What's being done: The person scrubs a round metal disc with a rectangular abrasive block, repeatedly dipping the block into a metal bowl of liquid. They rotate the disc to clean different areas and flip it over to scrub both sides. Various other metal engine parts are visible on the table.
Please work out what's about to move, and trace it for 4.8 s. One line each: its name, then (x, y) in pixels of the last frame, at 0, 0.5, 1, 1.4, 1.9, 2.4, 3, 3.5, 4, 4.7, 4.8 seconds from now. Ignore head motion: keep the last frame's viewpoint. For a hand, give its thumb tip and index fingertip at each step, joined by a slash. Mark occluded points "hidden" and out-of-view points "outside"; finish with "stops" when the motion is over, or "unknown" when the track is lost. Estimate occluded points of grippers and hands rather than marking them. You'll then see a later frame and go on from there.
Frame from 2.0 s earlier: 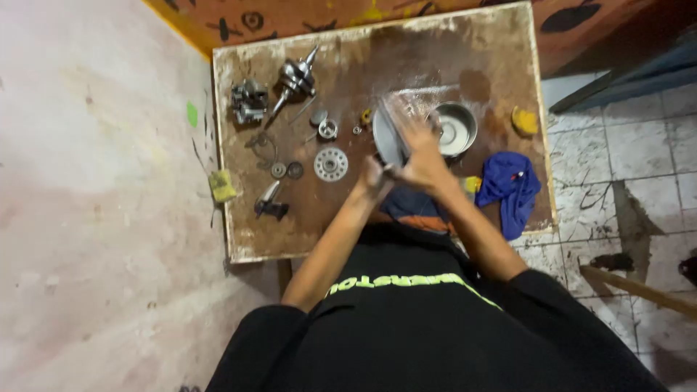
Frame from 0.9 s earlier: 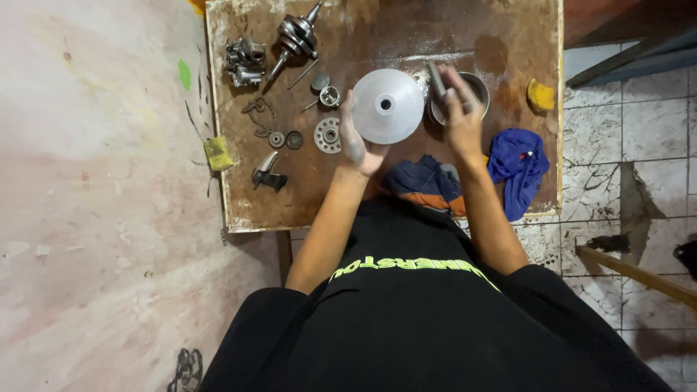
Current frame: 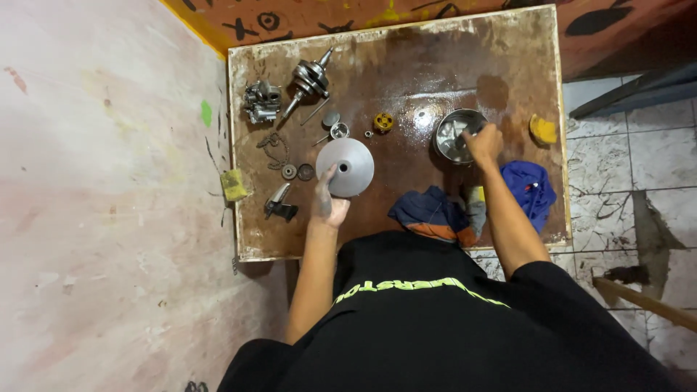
round silver metal disc: (344, 168) (366, 152) (368, 155) (377, 160) (390, 157) (387, 155) (389, 157) (388, 161) (384, 158) (376, 163) (378, 162)
gray rectangular abrasive block: (468, 133) (447, 121) (401, 160) (407, 148) (397, 163) (410, 140) (402, 137) (411, 157) (425, 144) (449, 150) (451, 145)
left hand: (331, 167)/(337, 155) (340, 159)/(352, 142) (370, 160)/(361, 141) (385, 165)/(379, 145) (385, 162)/(382, 145) (377, 156)/(381, 145) (377, 157)/(381, 147) (373, 159)/(377, 148) (384, 166)/(380, 149) (328, 150)/(358, 141) (331, 151)/(356, 139)
right hand: (463, 132)/(479, 128) (444, 129)/(446, 119) (399, 160)/(409, 141) (406, 150)/(410, 161) (403, 157)/(411, 162) (409, 141)/(411, 156) (400, 141)/(406, 147) (407, 155)/(406, 161) (428, 140)/(421, 141) (460, 148)/(458, 142) (462, 150)/(461, 145)

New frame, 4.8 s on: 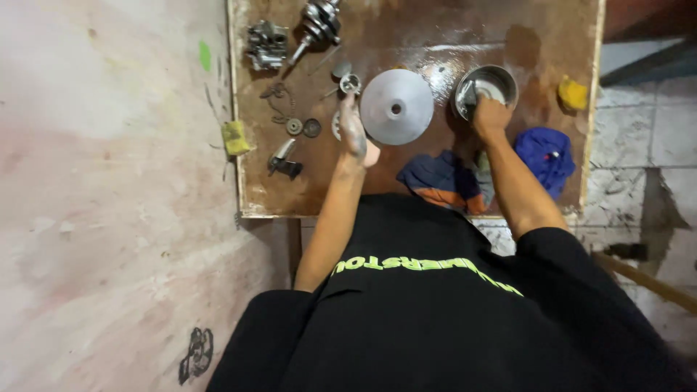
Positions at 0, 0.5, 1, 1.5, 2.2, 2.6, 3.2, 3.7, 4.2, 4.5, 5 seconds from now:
round silver metal disc: (396, 108) (367, 100) (382, 100) (392, 102) (395, 107) (395, 115) (386, 114) (394, 112) (401, 122) (399, 122) (395, 123)
gray rectangular abrasive block: (470, 98) (489, 88) (490, 85) (398, 92) (381, 115) (403, 99) (381, 98) (394, 107) (394, 117) (409, 125) (398, 128)
left hand: (346, 93)/(374, 80) (324, 93)/(364, 66) (339, 86)/(387, 63) (351, 89)/(380, 56) (375, 98)/(402, 70) (363, 111)/(398, 101) (359, 105)/(386, 77) (385, 106)/(397, 87) (401, 112)/(414, 100) (391, 123)/(402, 111) (401, 128)/(398, 103)
right hand: (482, 103)/(482, 98) (482, 87)/(491, 85) (484, 85)/(494, 77) (401, 119)/(399, 97) (382, 139)/(379, 113) (396, 123)/(395, 83) (373, 140)/(376, 88) (388, 132)/(388, 109) (384, 149)/(386, 135) (397, 142)/(397, 129) (398, 146)/(398, 134)

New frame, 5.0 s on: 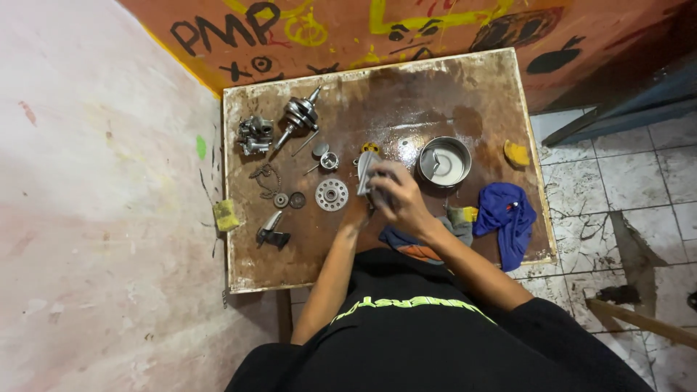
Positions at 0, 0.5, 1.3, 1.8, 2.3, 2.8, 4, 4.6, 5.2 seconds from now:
round silver metal disc: (372, 180) (368, 179) (368, 179) (360, 180) (354, 179) (366, 184) (357, 170) (350, 173) (342, 172)
gray rectangular abrasive block: (371, 177) (368, 180) (372, 155) (357, 181) (357, 171) (359, 161) (355, 181) (350, 176) (343, 162)
left hand: (378, 183)/(374, 163) (365, 177)/(365, 162) (356, 181)/(366, 168) (369, 197)/(366, 172) (367, 197)/(364, 174) (354, 206)/(354, 182) (370, 192)/(365, 168) (367, 191)/(348, 164) (343, 188)/(340, 168)
right hand: (374, 193)/(372, 182) (375, 178)/(370, 165) (376, 172)/(372, 157) (365, 199)/(361, 192) (368, 180)/(361, 171) (364, 193)/(358, 184) (364, 199)/(356, 191) (365, 185)/(356, 175) (358, 175)/(349, 157)

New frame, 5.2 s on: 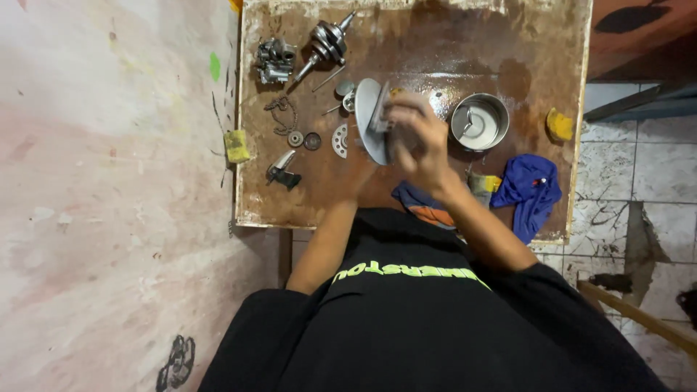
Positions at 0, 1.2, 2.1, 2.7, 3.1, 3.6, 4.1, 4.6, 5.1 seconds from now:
round silver metal disc: (372, 121) (389, 134) (354, 115) (381, 120) (376, 118) (385, 122) (385, 105) (383, 107) (367, 116)
gray rectangular abrasive block: (381, 110) (404, 107) (492, 118) (459, 102) (415, 118) (410, 116) (395, 150) (407, 113) (390, 122)
left hand: (371, 139)/(371, 115) (363, 144)/(379, 112) (304, 107)/(358, 72) (337, 103)/(380, 79) (332, 99)/(389, 76) (344, 105)/(381, 93) (339, 89)/(399, 60) (337, 89)/(383, 71) (314, 107)/(355, 81)
right hand: (395, 128)/(391, 105) (419, 125)/(410, 104) (495, 111)/(503, 103) (445, 102)/(442, 91) (427, 128)/(416, 119) (426, 127)/(415, 118) (408, 166)/(400, 155) (406, 146)/(409, 120) (406, 143)/(397, 122)

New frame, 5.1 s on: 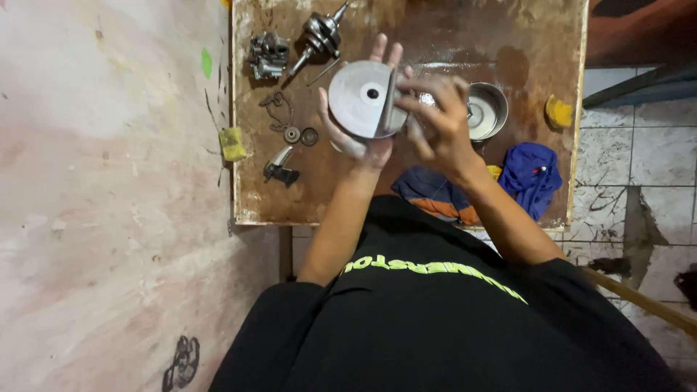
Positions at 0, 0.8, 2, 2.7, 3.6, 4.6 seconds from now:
round silver metal disc: (368, 98) (365, 97) (387, 99) (382, 99) (368, 111) (367, 131)
gray rectangular abrasive block: (392, 103) (373, 104) (383, 73) (389, 92) (373, 126) (370, 124)
left hand: (314, 90)/(355, 62) (318, 96)/(355, 47) (333, 91)/(389, 62) (336, 87)/(387, 42) (326, 85)/(377, 54) (338, 90)/(386, 62)
right hand: (408, 124)/(399, 102) (386, 123)/(377, 105) (401, 104)/(393, 76) (401, 101)/(386, 73) (383, 157)/(372, 128) (380, 157)/(369, 125)

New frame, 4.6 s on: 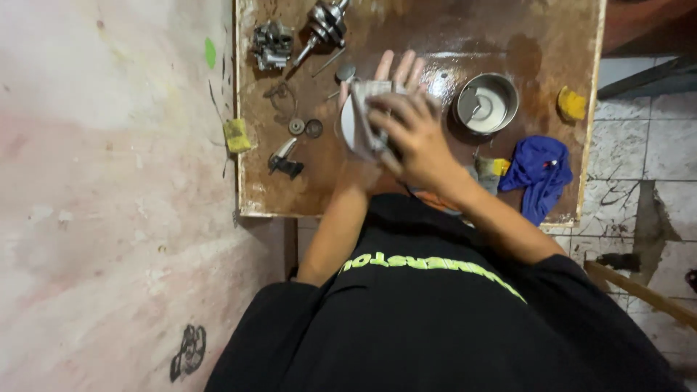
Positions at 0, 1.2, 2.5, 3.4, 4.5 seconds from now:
round silver metal disc: (370, 121) (368, 108) (375, 110) (390, 105) (395, 121)
gray rectangular abrasive block: (372, 114) (408, 108) (384, 132) (383, 137) (404, 117)
left hand: (340, 78)/(391, 49) (323, 89)/(374, 37) (335, 85)/(380, 52) (343, 74)/(402, 62) (341, 100)/(422, 68)
right hand: (383, 149)/(372, 115) (411, 117)/(403, 98) (397, 153)/(381, 134) (396, 161)/(376, 133) (412, 129)/(384, 111)

